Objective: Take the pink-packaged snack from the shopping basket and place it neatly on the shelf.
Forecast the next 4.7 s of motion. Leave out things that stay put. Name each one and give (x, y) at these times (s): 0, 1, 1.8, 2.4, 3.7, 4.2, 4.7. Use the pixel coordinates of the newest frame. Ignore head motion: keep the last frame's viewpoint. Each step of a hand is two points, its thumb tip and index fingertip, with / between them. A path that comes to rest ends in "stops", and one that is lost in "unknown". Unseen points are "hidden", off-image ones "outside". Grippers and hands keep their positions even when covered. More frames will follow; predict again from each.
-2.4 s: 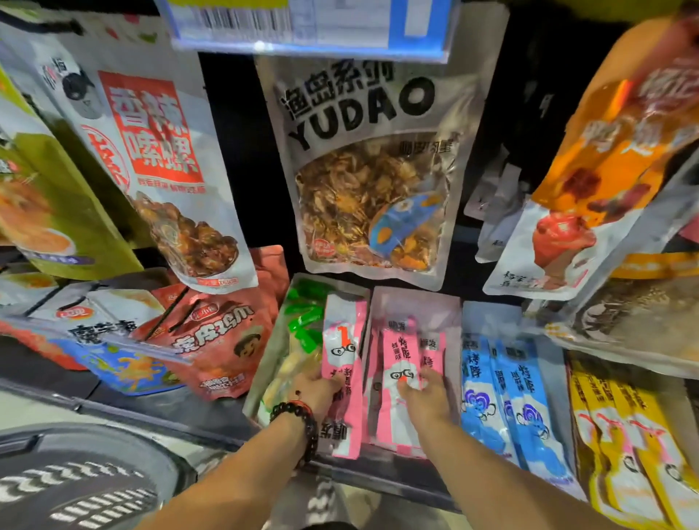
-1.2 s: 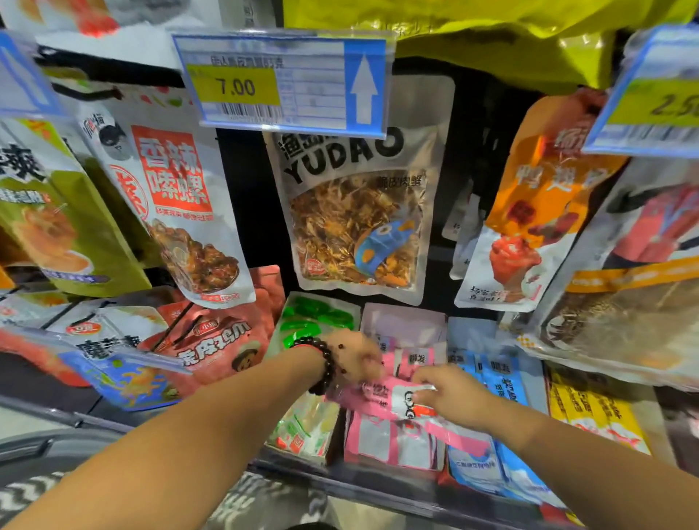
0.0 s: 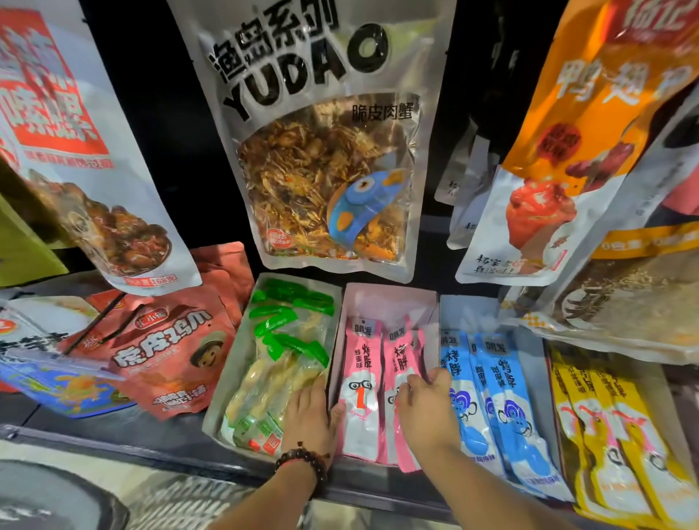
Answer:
pink snack packet: (402, 391) (386, 378) stops
left hand: (341, 397)/(320, 375) (350, 395)/(321, 374) (41, 516)/(46, 423) outside outside outside outside
right hand: (408, 393)/(409, 391) (410, 418)/(423, 412) (141, 442)/(172, 373) outside/(21, 463) outside outside/(65, 500) outside

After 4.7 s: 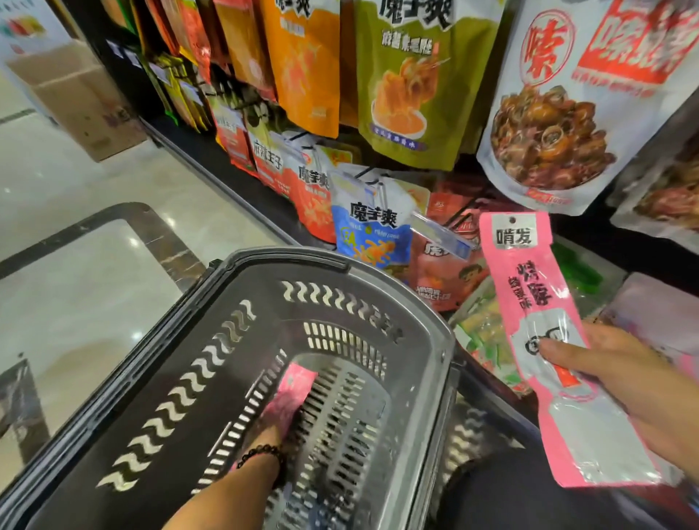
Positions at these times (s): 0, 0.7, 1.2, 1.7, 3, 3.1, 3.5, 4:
pink snack packet: (557, 350) (566, 336) (665, 366) (679, 383) outside outside (696, 405) (657, 405)
pink snack packet: (278, 413) (313, 398) (579, 378) (615, 346) outside (684, 385) (629, 371) (610, 373)
left hand: (299, 416)/(283, 409) (339, 386)/(337, 380) (594, 370)/(585, 342) (636, 349)/(615, 308) unknown
right hand: (549, 375)/(523, 354) (545, 337)/(538, 329) (642, 359)/(633, 339) (662, 373)/(698, 356) outside outside outside (677, 422)/(682, 411)

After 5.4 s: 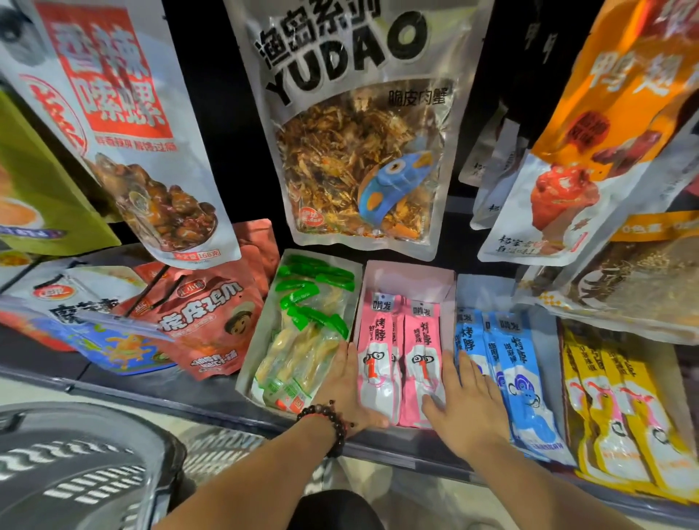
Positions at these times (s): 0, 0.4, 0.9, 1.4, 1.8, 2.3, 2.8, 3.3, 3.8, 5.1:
left hand: (390, 416)/(345, 336) (389, 414)/(347, 339) (381, 376)/(346, 319) (394, 392)/(400, 357) (396, 397)/(389, 378) (405, 409)/(406, 382) (439, 390)/(438, 365) (504, 421)/(500, 392) (591, 440)/(595, 408) (473, 404)/(455, 350)
right hand: (428, 389)/(452, 347) (425, 394)/(447, 351) (419, 357)/(423, 319) (425, 393)/(410, 361) (415, 409)/(410, 377) (437, 408)/(430, 372) (483, 393)/(479, 371) (534, 428)/(518, 394) (646, 438)/(640, 422) (536, 415)/(541, 382)

